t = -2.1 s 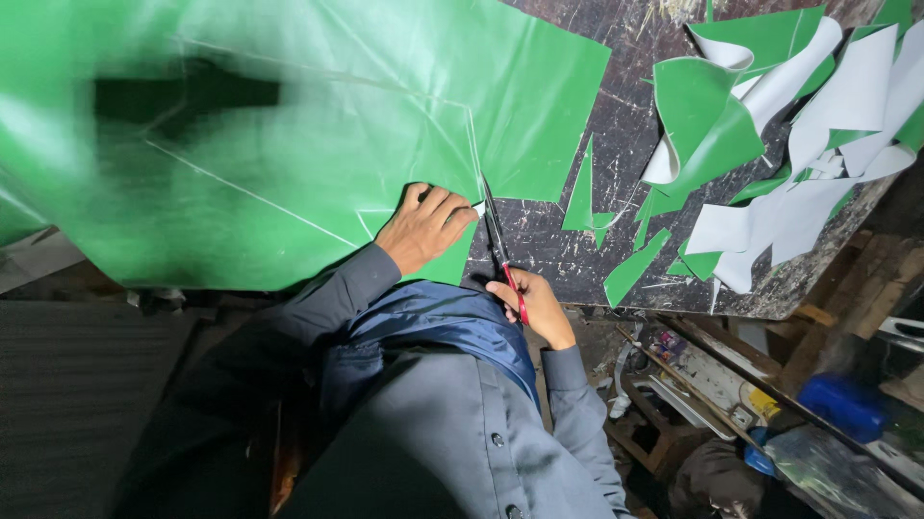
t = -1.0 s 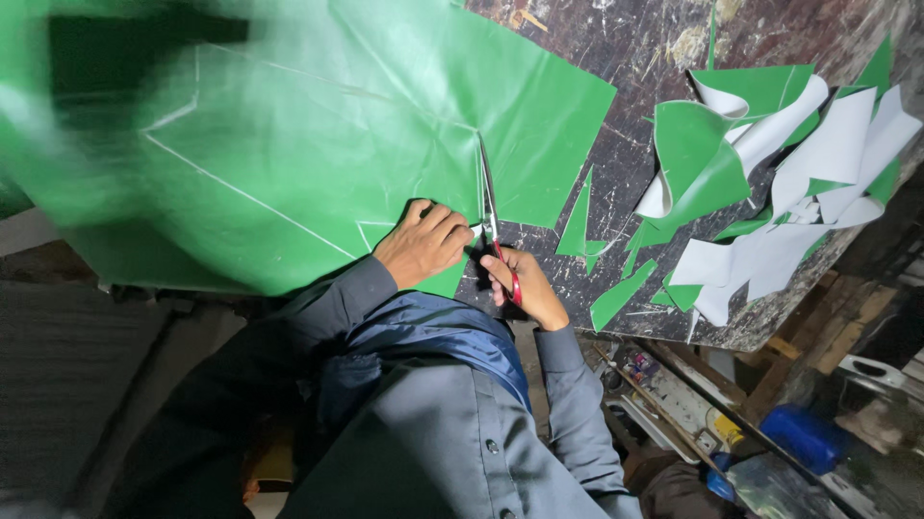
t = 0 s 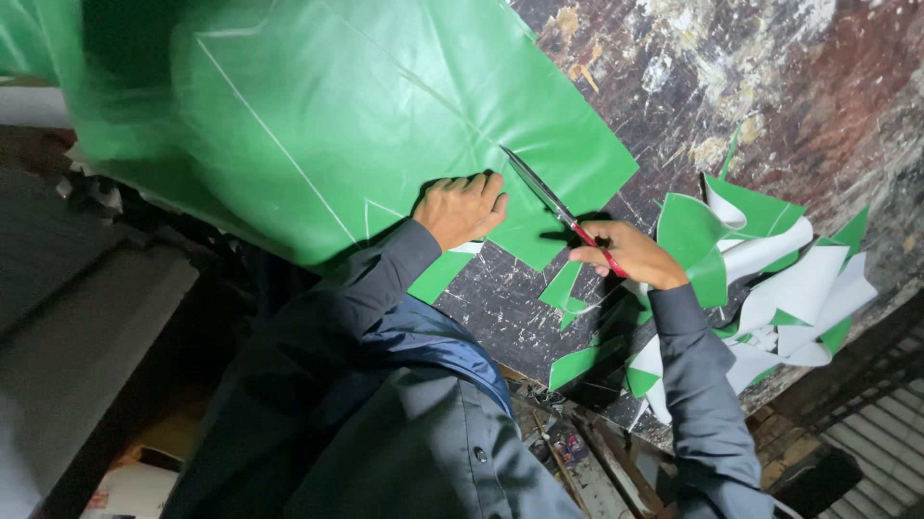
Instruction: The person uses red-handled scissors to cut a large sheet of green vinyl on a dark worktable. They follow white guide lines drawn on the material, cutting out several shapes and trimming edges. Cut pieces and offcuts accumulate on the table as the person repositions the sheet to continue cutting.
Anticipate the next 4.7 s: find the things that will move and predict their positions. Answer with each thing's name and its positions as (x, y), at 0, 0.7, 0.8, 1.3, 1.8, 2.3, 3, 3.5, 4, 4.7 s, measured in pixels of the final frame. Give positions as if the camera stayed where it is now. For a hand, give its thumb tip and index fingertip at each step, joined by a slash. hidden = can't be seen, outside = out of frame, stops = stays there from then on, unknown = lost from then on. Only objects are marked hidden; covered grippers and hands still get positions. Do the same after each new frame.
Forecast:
red-handled scissors: (563, 215) (552, 193) (547, 188) (531, 166) (498, 134) (467, 116) (407, 60) (414, 76) (548, 225) (432, 308)
large green vinyl sheet: (339, 130) (326, 125) (328, 122) (324, 113) (325, 108) (316, 91) (304, 76) (299, 75) (236, 96) (197, 101)
left hand: (502, 193)/(487, 184) (500, 190)/(487, 190) (501, 190)/(487, 189) (497, 186)/(487, 187) (491, 186)/(487, 185) (491, 186)/(484, 187) (494, 184)/(485, 183) (495, 187)/(486, 185) (410, 216)/(395, 210) (279, 230)/(264, 230)
right hand: (568, 256)/(583, 259) (562, 237)/(585, 232) (556, 232)/(582, 229) (540, 213)/(568, 210) (509, 185)/(538, 184) (474, 162)/(503, 169) (416, 118)/(455, 126) (426, 123)/(451, 149) (544, 267)/(513, 287) (432, 338)/(414, 357)

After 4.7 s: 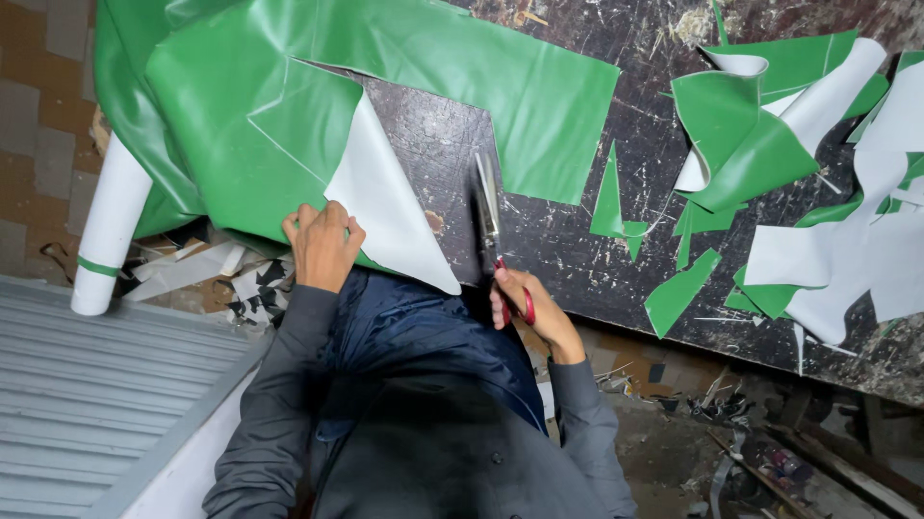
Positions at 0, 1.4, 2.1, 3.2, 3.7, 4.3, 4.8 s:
red-handled scissors: (492, 245) (303, 150) (293, 124) (293, 81) (431, 221) (530, 205) (570, 115)
large green vinyl sheet: (274, 137) outside outside outside (186, 74) (249, 149) (242, 107)
left hand: (353, 221)/(342, 223) (255, 51)/(248, 33) (255, 50)/(244, 30) (253, 47)/(244, 30) (303, 150)/(293, 124) (398, 178)/(370, 164) (401, 139)/(378, 152)
right hand: (500, 269)/(495, 300) (278, 171)/(281, 202) (258, 140)/(270, 175) (272, 98)/(282, 144) (424, 251)/(423, 281) (530, 237)/(553, 254) (547, 149)/(586, 158)

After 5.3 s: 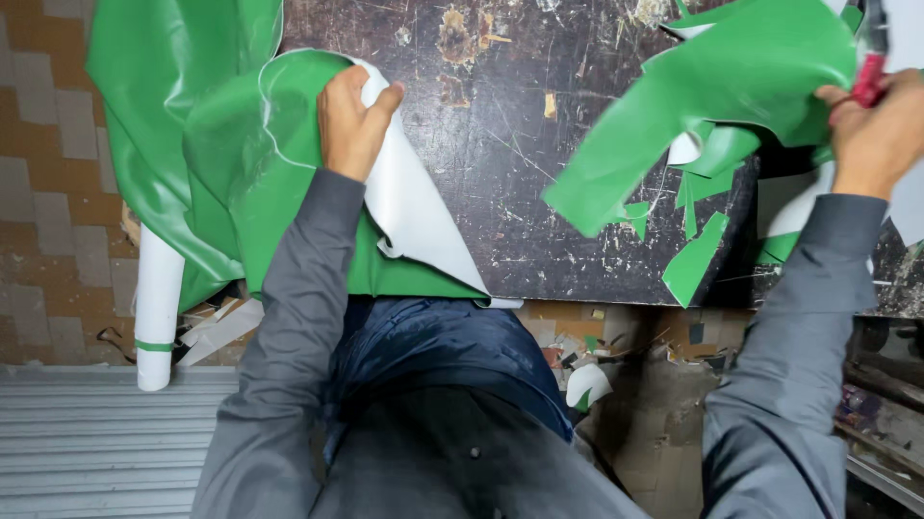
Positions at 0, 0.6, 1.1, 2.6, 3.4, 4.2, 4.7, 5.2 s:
red-handled scissors: (872, 58) (450, 242) (623, 209) (609, 69) (591, 51) (554, 59) (536, 65) (529, 65)
large green vinyl sheet: (260, 166) (231, 120) hidden (370, 176) (393, 181) (382, 192) stops
long L-shaped green vinyl offcut: (707, 94) (698, 125) stops
left hand: (399, 84)/(370, 90) (260, 44)/(234, 50) unknown
right hand: (818, 86)/(861, 84) (454, 287)/(474, 281) (572, 257)/(595, 265) (650, 90)/(664, 72) (630, 69)/(637, 50) (585, 76)/(599, 59) (564, 76)/(580, 71) (555, 77)/(566, 74)

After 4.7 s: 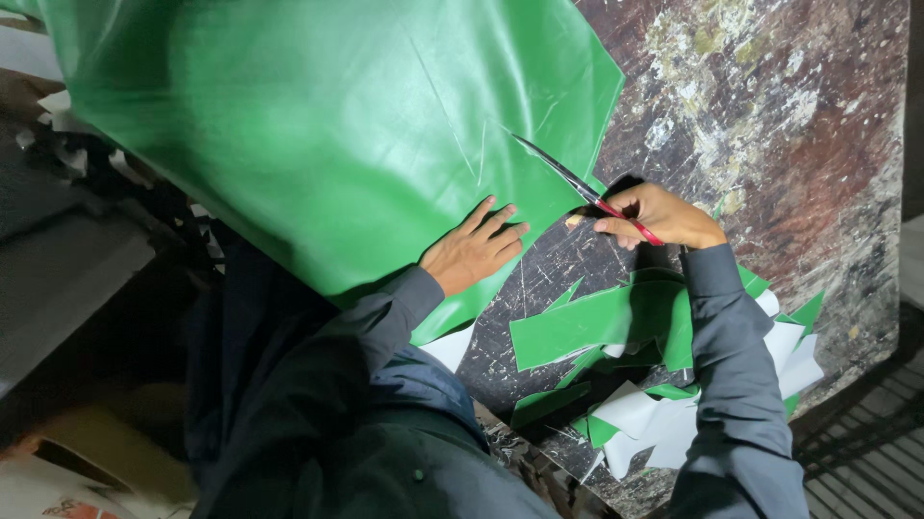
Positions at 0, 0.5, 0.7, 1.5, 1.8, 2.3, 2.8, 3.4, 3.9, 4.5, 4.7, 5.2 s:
red-handled scissors: (589, 192) (587, 190) (584, 187) (570, 181) (562, 172) (583, 200) (555, 294) (563, 275) (573, 252) (575, 243) (574, 243) (587, 220)
large green vinyl sheet: (346, 144) (349, 147) (351, 150) (345, 149) (345, 150) (346, 159) (354, 147) (376, 101) (385, 83) stops
left hand: (492, 251)/(515, 241) (493, 251)/(516, 240) (492, 250)/(516, 240) (495, 251)/(516, 241) (492, 250)/(517, 240) (509, 279)/(520, 237) (485, 271)/(491, 241) (583, 183)/(591, 169) (581, 187)/(595, 158) (573, 188)/(585, 183) stops
right hand: (600, 228)/(612, 234) (596, 226)/(603, 228) (596, 226)/(603, 225) (576, 222)/(591, 225) (569, 221)/(601, 220) (605, 265)/(624, 259) (549, 328)/(549, 338) (555, 302)/(543, 324) (564, 277)/(551, 299) (561, 266)/(550, 286) (561, 266)/(553, 289) (569, 248)/(561, 268)

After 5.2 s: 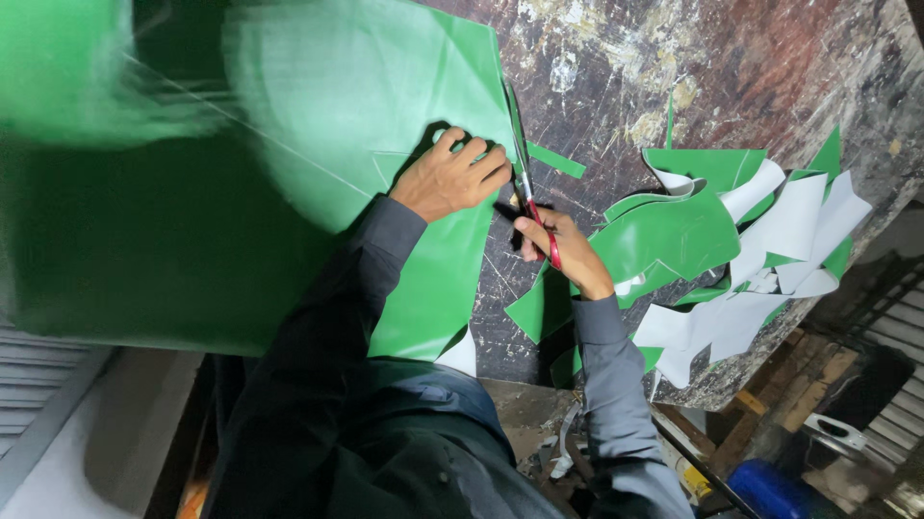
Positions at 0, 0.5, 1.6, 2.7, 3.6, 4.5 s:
red-handled scissors: (527, 185) (524, 165) (557, 234) (491, 263) (465, 295) (460, 121)
large green vinyl sheet: (263, 173) (255, 175) (231, 219) (237, 243) (204, 253) (207, 205)
left hand: (490, 173)/(497, 164) (489, 174)/(495, 166) (406, 218)/(410, 192) (371, 119)/(406, 70) (349, 194)/(358, 165) (54, 242)/outside
right hand: (519, 222)/(523, 240) (513, 200)/(522, 224) (557, 269)/(557, 285) (498, 308)/(514, 306) (472, 330)/(475, 330) (428, 161)/(482, 144)

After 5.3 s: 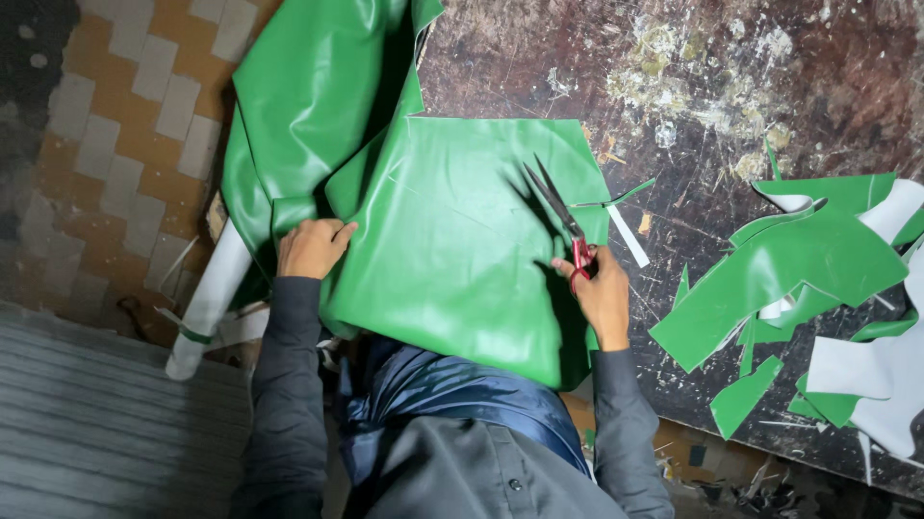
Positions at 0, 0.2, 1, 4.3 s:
red-handled scissors: (569, 226) (536, 261) (513, 151) outside
large green vinyl sheet: (411, 202) (410, 187) (361, 167) (711, 115)
left hand: (354, 218)/(343, 226) (364, 162)/(364, 147) (382, 95)/(377, 94) (552, 79)/(588, 65)
right hand: (555, 260)/(583, 262) (522, 296)/(536, 300) (535, 190)/(554, 168) outside

